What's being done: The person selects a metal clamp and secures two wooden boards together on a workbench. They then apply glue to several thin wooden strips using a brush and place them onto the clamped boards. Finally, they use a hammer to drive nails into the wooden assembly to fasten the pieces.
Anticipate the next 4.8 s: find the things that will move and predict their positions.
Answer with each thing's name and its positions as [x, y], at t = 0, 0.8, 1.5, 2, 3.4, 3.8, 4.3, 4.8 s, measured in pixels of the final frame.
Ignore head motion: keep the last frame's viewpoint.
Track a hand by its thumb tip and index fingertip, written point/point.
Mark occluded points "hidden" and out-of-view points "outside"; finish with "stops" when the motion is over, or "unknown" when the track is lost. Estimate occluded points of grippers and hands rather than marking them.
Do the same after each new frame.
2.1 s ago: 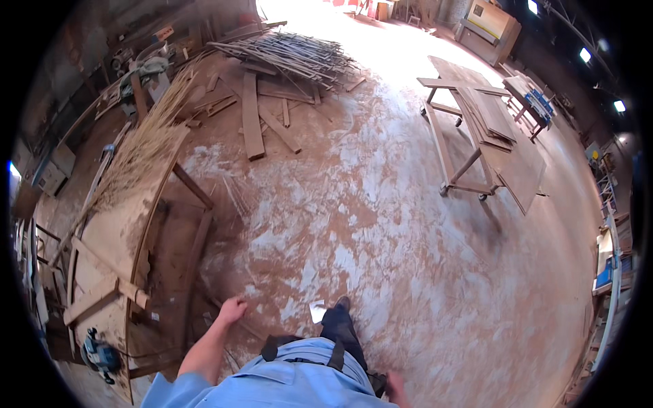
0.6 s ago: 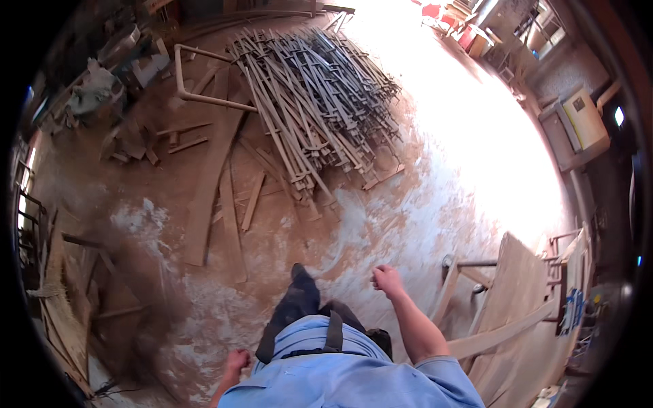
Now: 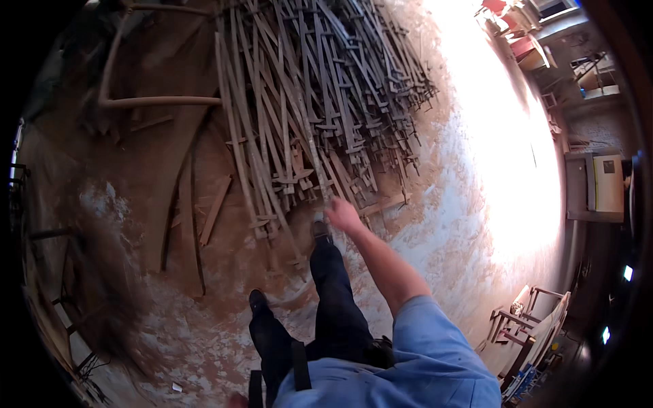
long metal bar clamp: hidden [321, 61] [355, 57] [353, 90] [417, 122] [297, 305] outside outside
long metal bar clamp: hidden hidden hidden [343, 92] [421, 111] [294, 295] outside outside
left hand: [236, 389]/[239, 391] [308, 262]/[313, 265] [314, 247]/[319, 250] [314, 244]/[320, 248] [296, 363]/[300, 364] [309, 360]/[317, 356] outside outside
right hand: [326, 209]/[332, 204] [323, 115]/[335, 117] [366, 86]/[364, 95] [356, 149]/[364, 150] [472, 204]/[480, 210] [431, 342]/[444, 336] outside outside

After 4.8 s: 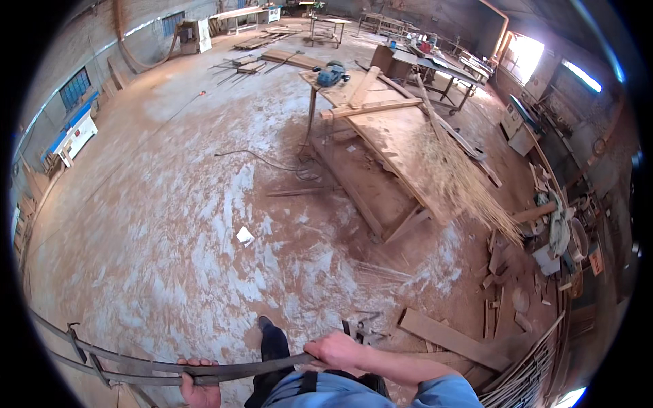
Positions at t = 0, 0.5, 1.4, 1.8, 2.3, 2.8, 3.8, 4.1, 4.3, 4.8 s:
long metal bar clamp: [209, 377] [158, 204] [213, 54] [244, 38] [284, 24] [304, 20] [322, 15] [330, 17] [334, 21] [345, 22]
long metal bar clamp: [204, 368] [158, 175] [225, 35] [256, 22] [292, 11] [344, 22] [394, 45] [402, 56] [407, 57] [408, 55]
left hand: [183, 369]/[182, 357] [138, 195]/[138, 188] [206, 42]/[210, 42] [241, 28]/[243, 29] [285, 16]/[287, 18] [302, 12]/[302, 13] [324, 17]/[324, 17] [332, 22]/[332, 23] [337, 26]/[337, 27] [347, 25]/[347, 26]
right hand: [310, 363]/[314, 351] [234, 212]/[241, 203] [238, 73]/[241, 71] [261, 56]/[263, 52] [296, 40]/[299, 40] [339, 35]/[340, 37] [385, 47]/[384, 48] [392, 54]/[394, 57] [391, 57]/[393, 58] [397, 53]/[398, 54]

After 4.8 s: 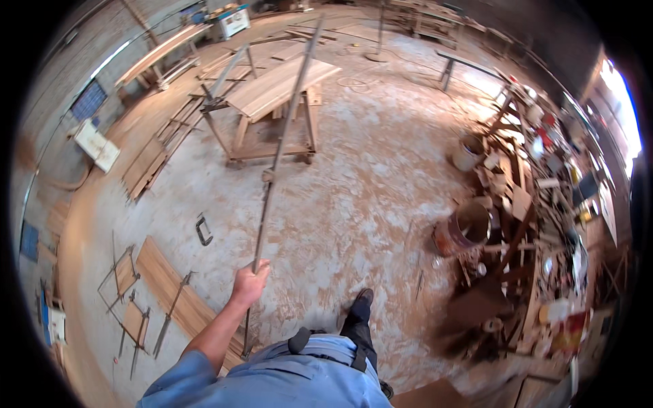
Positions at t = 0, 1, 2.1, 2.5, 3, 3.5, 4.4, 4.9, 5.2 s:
long metal bar clamp: [265, 209] [289, 140] [404, 106] [404, 98] [439, 96] [437, 85] [385, 66] stops
metal ring wrench: hidden hidden [538, 147] [538, 147] [542, 147] [545, 147] [417, 57] [422, 47] [418, 52]
left hand: [270, 266]/[272, 263] [282, 190]/[281, 193] [388, 127]/[386, 129] [394, 114]/[391, 116] [445, 101]/[439, 103] [441, 95]/[437, 100] [399, 87]/[397, 89] [405, 91]/[406, 95] [411, 92]/[412, 97]
right hand: outside [432, 268]/[429, 274] [517, 173]/[515, 175] [531, 142]/[531, 145] [537, 165]/[537, 166] [543, 142]/[543, 145] [419, 64]/[415, 66] [421, 54]/[419, 55] [414, 59]/[414, 62]

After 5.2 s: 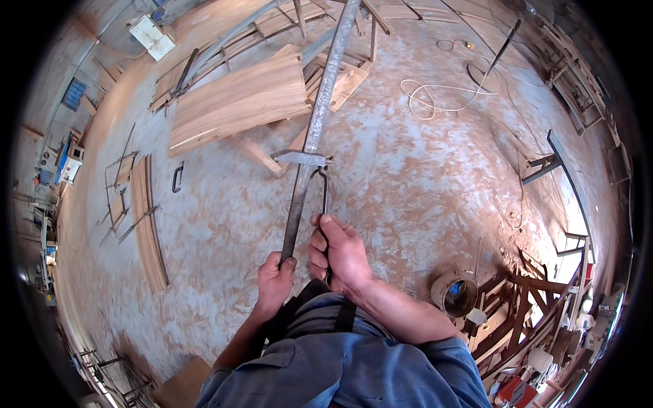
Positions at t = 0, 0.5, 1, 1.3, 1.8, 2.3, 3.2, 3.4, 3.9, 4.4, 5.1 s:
long metal bar clamp: [304, 175] [254, 187] [243, 219] [233, 241] [254, 235] [246, 210] [270, 219] [266, 217] [248, 218] [157, 178] [159, 133]
metal ring wrench: [325, 219] [287, 215] [250, 231] [250, 229] [243, 207] [237, 189] [257, 207] [262, 210] [268, 216] [176, 189] [220, 171]
left hand: [292, 259]/[290, 264] [254, 264]/[257, 274] [232, 264]/[234, 269] [228, 253]/[242, 251] [259, 254]/[253, 250] [249, 219]/[245, 215] [272, 221]/[266, 214] [268, 218]/[264, 213] [250, 217]/[247, 210] [159, 182]/[167, 182] [110, 101]/[124, 103]
right hand: [324, 217]/[314, 228] [288, 220]/[294, 230] [271, 237]/[286, 238] [262, 228]/[278, 226] [253, 214]/[269, 205] [247, 193]/[261, 188] [258, 208]/[270, 216] [262, 213]/[273, 219] [264, 227]/[270, 228] [179, 194]/[180, 190] [216, 171]/[221, 165]

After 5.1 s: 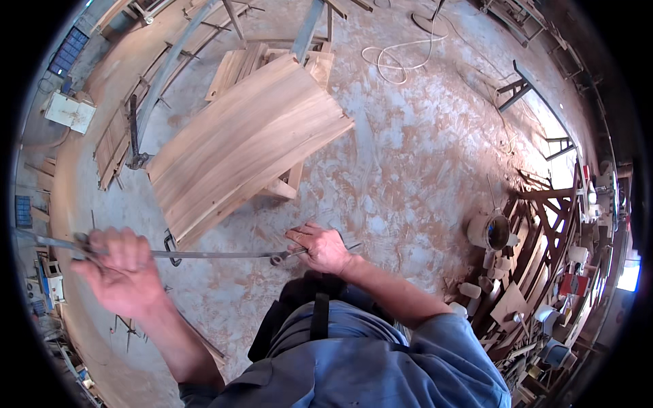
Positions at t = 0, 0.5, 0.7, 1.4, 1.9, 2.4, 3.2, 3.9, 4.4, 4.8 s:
long metal bar clamp: [194, 255] [198, 157] [199, 140] [212, 124] [215, 130] [229, 161] [230, 158] [223, 148] stops
metal ring wrench: [309, 251] [303, 243] [289, 234] [247, 185] [253, 181] [314, 255] [317, 255] [298, 235] [310, 236] [315, 230]
left hand: [75, 261]/[102, 247] [124, 107]/[140, 102] [161, 105]/[152, 99] [202, 104]/[202, 101] [203, 108]/[205, 104] [201, 108]/[202, 104] [199, 109]/[202, 103] [202, 112]/[204, 106] stops
right hand: [291, 250]/[289, 238] [293, 233]/[303, 230] [284, 224]/[291, 223] [252, 184]/[253, 184] [257, 182]/[261, 177] [317, 246]/[320, 237] [306, 244]/[302, 243] [291, 224]/[287, 227] [305, 224]/[298, 228] [309, 221]/[303, 223]

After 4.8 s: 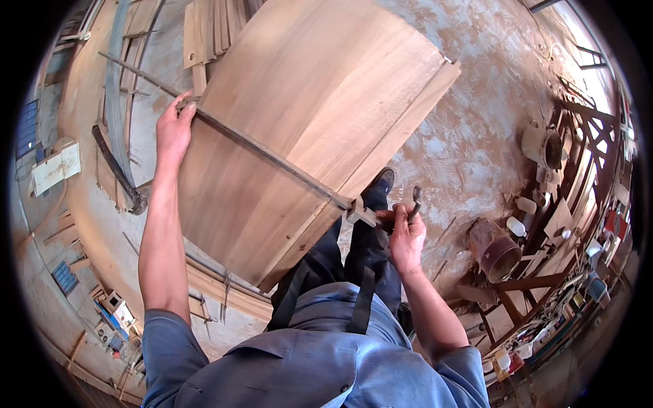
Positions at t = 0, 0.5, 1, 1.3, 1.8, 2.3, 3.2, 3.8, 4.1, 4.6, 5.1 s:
long metal bar clamp: [250, 144] [243, 137] [242, 136] [252, 144] [253, 148] [258, 151] [256, 151] [242, 124] [241, 114] [244, 113] [251, 112]
metal ring wrench: [410, 215] [414, 211] [414, 210] [413, 211] [407, 212] [406, 211] [408, 206] [355, 113] [263, 63] [238, 65] [253, 76]
left hand: [192, 105]/[190, 92] [189, 117]/[192, 98] [178, 114]/[188, 94] [172, 102]/[181, 87] [179, 106]/[189, 100] [190, 104]/[186, 106] [200, 108]/[197, 106] [329, 192]/[323, 168] [329, 193]/[333, 177] stops
right hand: [400, 204]/[391, 206] [405, 199]/[395, 204] [404, 198]/[394, 205] [401, 199]/[391, 204] [396, 199]/[387, 205] [395, 199]/[387, 204] [396, 198]/[387, 204] [353, 118]/[358, 111] [261, 70]/[265, 63] [234, 72]/[237, 68] [249, 83]/[259, 82]

